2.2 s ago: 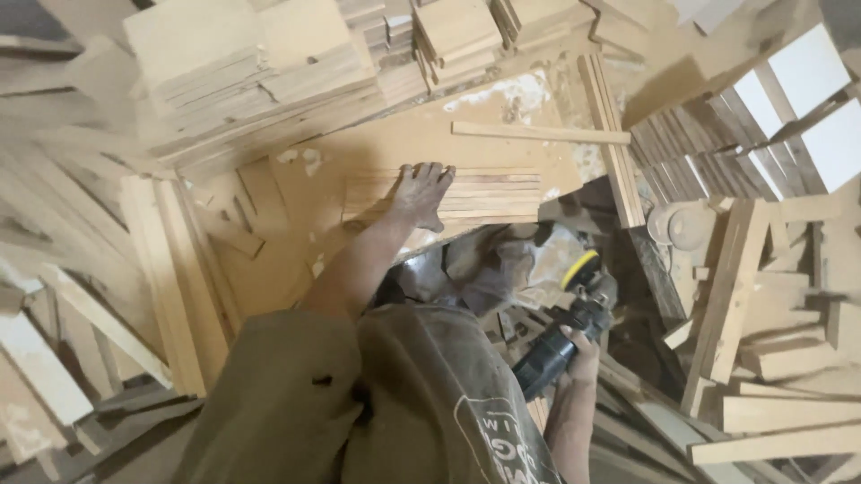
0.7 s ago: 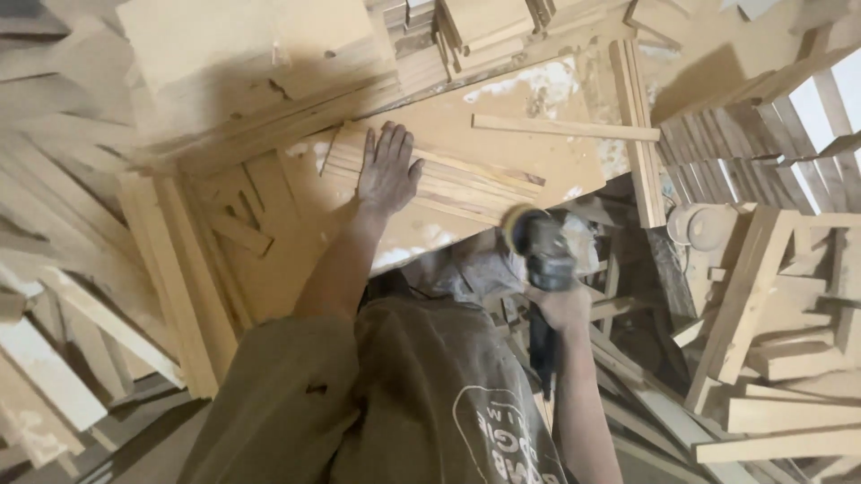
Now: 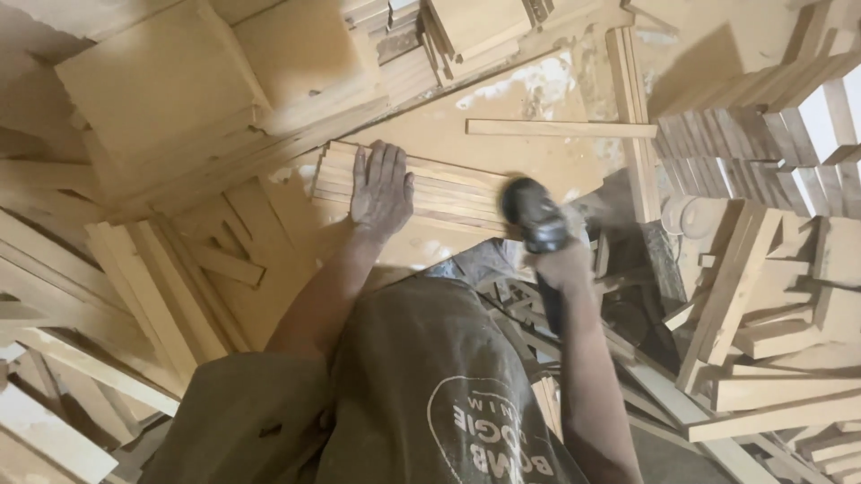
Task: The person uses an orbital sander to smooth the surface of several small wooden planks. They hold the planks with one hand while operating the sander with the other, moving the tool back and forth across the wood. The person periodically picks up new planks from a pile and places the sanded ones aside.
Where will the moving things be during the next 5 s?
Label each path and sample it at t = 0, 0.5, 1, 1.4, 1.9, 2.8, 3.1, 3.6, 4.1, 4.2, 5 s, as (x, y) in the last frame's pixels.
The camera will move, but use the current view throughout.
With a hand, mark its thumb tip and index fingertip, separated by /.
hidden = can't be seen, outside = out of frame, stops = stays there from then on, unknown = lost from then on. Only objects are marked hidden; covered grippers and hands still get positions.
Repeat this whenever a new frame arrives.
black power sander with yellow disc: (545, 239) (563, 254) (556, 265) (526, 277) (532, 280) (584, 343) (579, 338) (580, 332) (577, 333) (577, 333) (536, 287)
wide bundle of thin wooden planks: (417, 191) (425, 193) (425, 191) (426, 191) (429, 191) (452, 231) (446, 206) (439, 202) (428, 168) (427, 166) (434, 211)
left hand: (413, 176)/(401, 152) (414, 179)/(403, 153) (413, 177)/(401, 152) (412, 175)/(400, 152) (413, 174)/(400, 149) (445, 266)/(435, 212) (432, 218)/(424, 200) (425, 232)/(447, 208) (414, 213)/(431, 158) (414, 214)/(429, 157) (409, 201)/(390, 169)
right hand: (523, 262)/(551, 241) (526, 276)/(558, 241) (549, 287)/(556, 277) (520, 299)/(531, 289) (528, 302)/(533, 291) (571, 342)/(576, 340) (569, 338)/(573, 336) (571, 333)/(573, 333) (562, 342)/(564, 341) (560, 343)/(562, 342) (512, 310)/(537, 298)

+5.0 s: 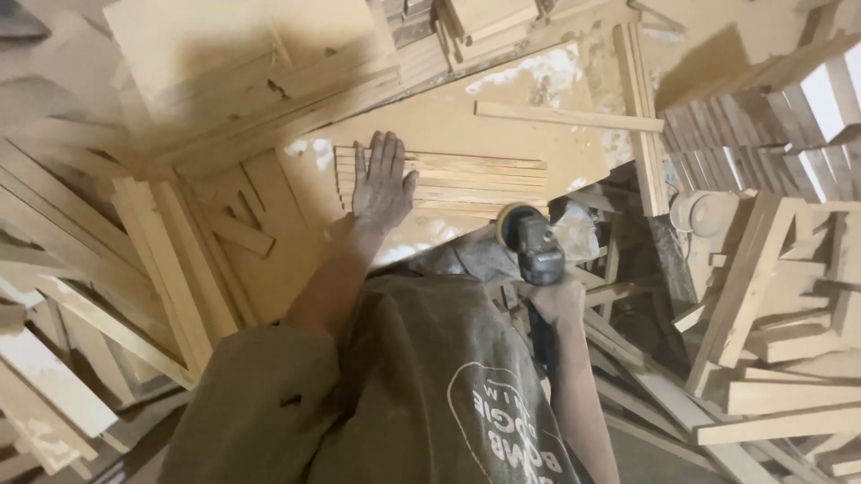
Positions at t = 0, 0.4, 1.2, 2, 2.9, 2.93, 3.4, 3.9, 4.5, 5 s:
black power sander with yellow disc: (540, 266) (489, 210) (577, 210) (491, 225) (577, 234) (574, 228) (518, 255) (584, 292) (600, 331) (597, 327)
wide bundle of thin wooden planks: (441, 184) (440, 179) (435, 179) (440, 178) (441, 179) (439, 176) (446, 177) (452, 177) (405, 209) (403, 193)
left hand: (417, 173)/(400, 142) (412, 169)/(403, 144) (409, 170)/(402, 145) (411, 169)/(402, 142) (413, 170)/(403, 144) (413, 170)/(403, 143) (413, 169)/(404, 142) (419, 167)/(411, 133) (434, 241)/(407, 179) (406, 190)/(374, 199)
right hand: (515, 288)/(541, 280) (487, 241)/(503, 217) (559, 232)/(578, 224) (481, 253)/(497, 228) (568, 252)/(579, 246) (566, 249)/(577, 241) (512, 276)/(525, 264) (573, 289)/(585, 284) (592, 334)/(595, 331) (587, 336)/(587, 333)

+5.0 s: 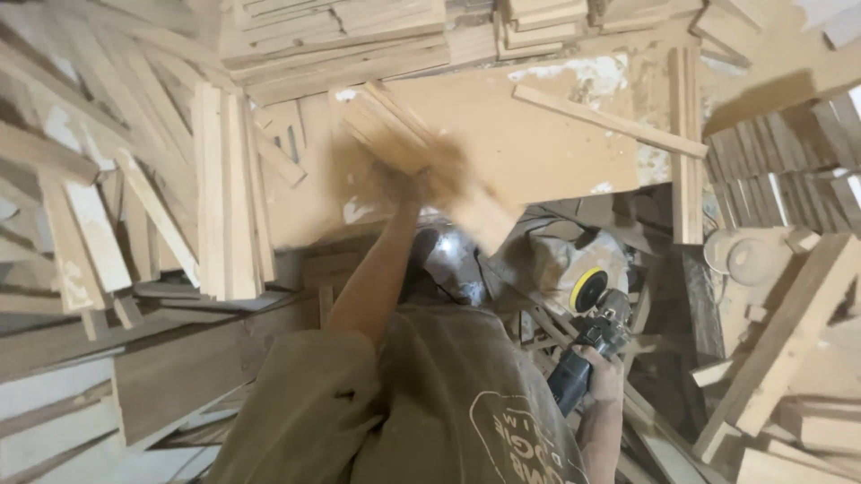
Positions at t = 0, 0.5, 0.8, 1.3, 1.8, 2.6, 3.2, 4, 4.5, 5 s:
black power sander with yellow disc: (591, 342) (579, 328) (551, 235) (563, 186) (556, 187) (551, 207) (524, 205) (559, 242) (573, 318) (643, 328)
wide bundle of thin wooden planks: (428, 167) (464, 126) (451, 107) (432, 84) (429, 82) (427, 84) (435, 91) (440, 93) (475, 95) (422, 132)
left hand: (431, 163)/(401, 168) (444, 133)/(438, 105) (450, 128)/(440, 111) (439, 131)/(435, 119) (441, 128)/(436, 117) (441, 128)/(437, 117) (442, 127)/(437, 118) (442, 127)/(437, 116) (466, 181)/(465, 120) (424, 194)/(403, 137)
right hand: (578, 347)/(580, 346) (550, 333)/(566, 334) (519, 245)/(553, 244) (544, 209)/(573, 206) (535, 209)/(563, 204) (535, 231)/(568, 204) (490, 224)/(515, 212) (542, 275)/(564, 271) (555, 308)/(559, 312) (618, 319)/(632, 317)

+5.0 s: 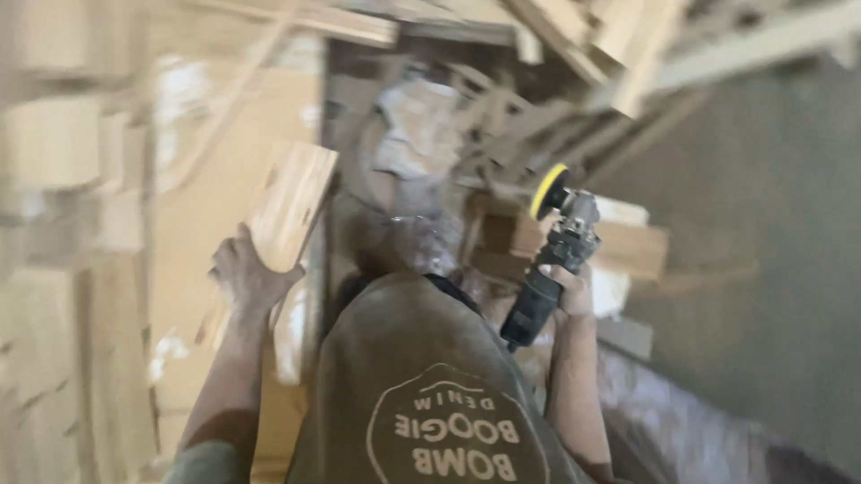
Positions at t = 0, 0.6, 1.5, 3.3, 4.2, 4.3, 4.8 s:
black power sander with yellow disc: (554, 258) (562, 413) (615, 358) (549, 332) (523, 286) (516, 286) (509, 287)
wide bundle of thin wooden planks: (272, 242) (515, 206) (561, 400) stops
narrow bundle of thin wooden planks: (303, 16) (303, 16) (303, 16) (475, 83) (340, 194) (326, 195) (340, 180)
left hand: (305, 266)/(240, 228) (529, 246)/(510, 185) (438, 184)/(428, 151) (475, 61)/(477, 58) (322, 213)/(306, 196) (319, 207)/(303, 192) (314, 189)/(306, 175)
right hand: (534, 264)/(541, 253) (538, 417)/(559, 402) (605, 365)/(605, 347) (537, 341)/(536, 326) (515, 292)/(517, 277) (506, 293)/(509, 278) (497, 298)/(499, 281)

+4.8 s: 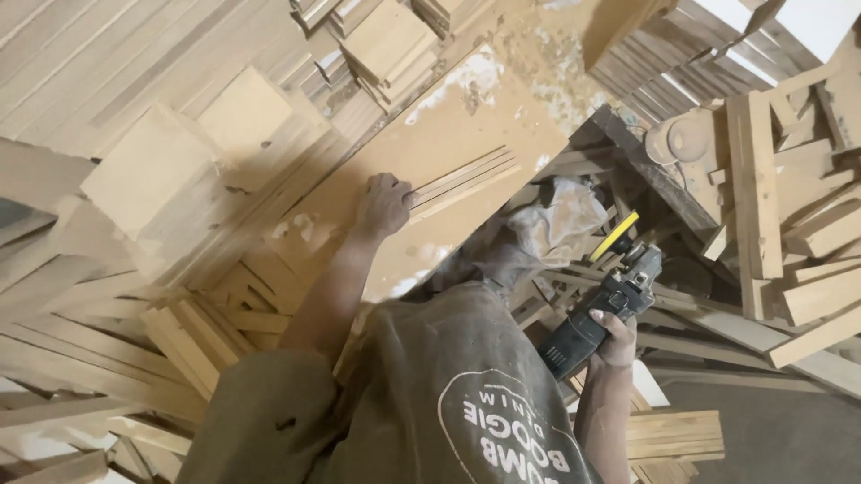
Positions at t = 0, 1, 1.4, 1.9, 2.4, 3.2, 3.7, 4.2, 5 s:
black power sander with yellow disc: (605, 298) (451, 221) (494, 199) (550, 194) (546, 192) (573, 246) (612, 320) (605, 319) (483, 223)
narrow bundle of thin wooden planks: (437, 192) (423, 200) (422, 200) (421, 203) (423, 205) (433, 202) (438, 194) (464, 187) (439, 202)
left hand: (415, 200)/(408, 188) (377, 243)/(367, 214) (377, 243)/(369, 214) (376, 245)/(368, 214) (377, 246)/(368, 215) (398, 255)/(387, 214) (477, 182)/(479, 184) (480, 139)/(484, 133) (403, 238)/(391, 205)
right hand: (591, 309)/(594, 291) (465, 249)/(475, 223) (506, 234)/(508, 218) (537, 219)/(558, 208) (549, 216)/(554, 217) (557, 247)/(566, 249) (615, 318)/(619, 304) (600, 316)/(609, 308) (490, 250)/(503, 223)

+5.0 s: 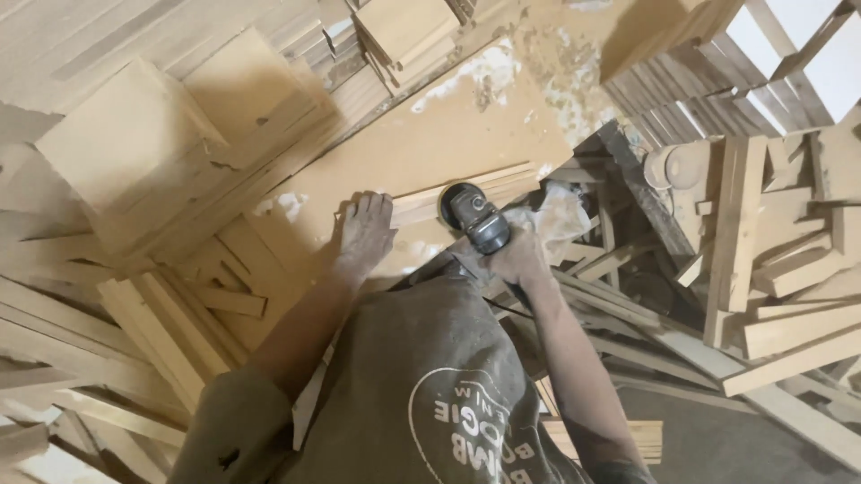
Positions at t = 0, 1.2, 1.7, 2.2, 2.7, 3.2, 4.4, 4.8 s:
black power sander with yellow disc: (482, 229) (508, 222) (573, 256) (575, 290) (574, 286) (541, 249) (533, 181) (533, 209)
narrow bundle of thin wooden planks: (437, 199) (436, 199) (433, 201) (434, 180) (425, 162) (422, 182) (419, 193) (424, 187)
left hand: (396, 231)/(387, 195) (393, 230)/(385, 195) (416, 230)/(410, 197) (415, 188)/(420, 174) (409, 181)/(416, 159) (414, 205)/(407, 177) (394, 202)/(384, 191) (393, 200)/(384, 192)
right hand: (485, 259)/(500, 231) (495, 246)/(513, 221) (558, 258)/(569, 260) (563, 285)/(568, 286) (563, 284)/(569, 284) (522, 269)/(539, 259) (523, 208)/(537, 194) (527, 228)/(539, 216)

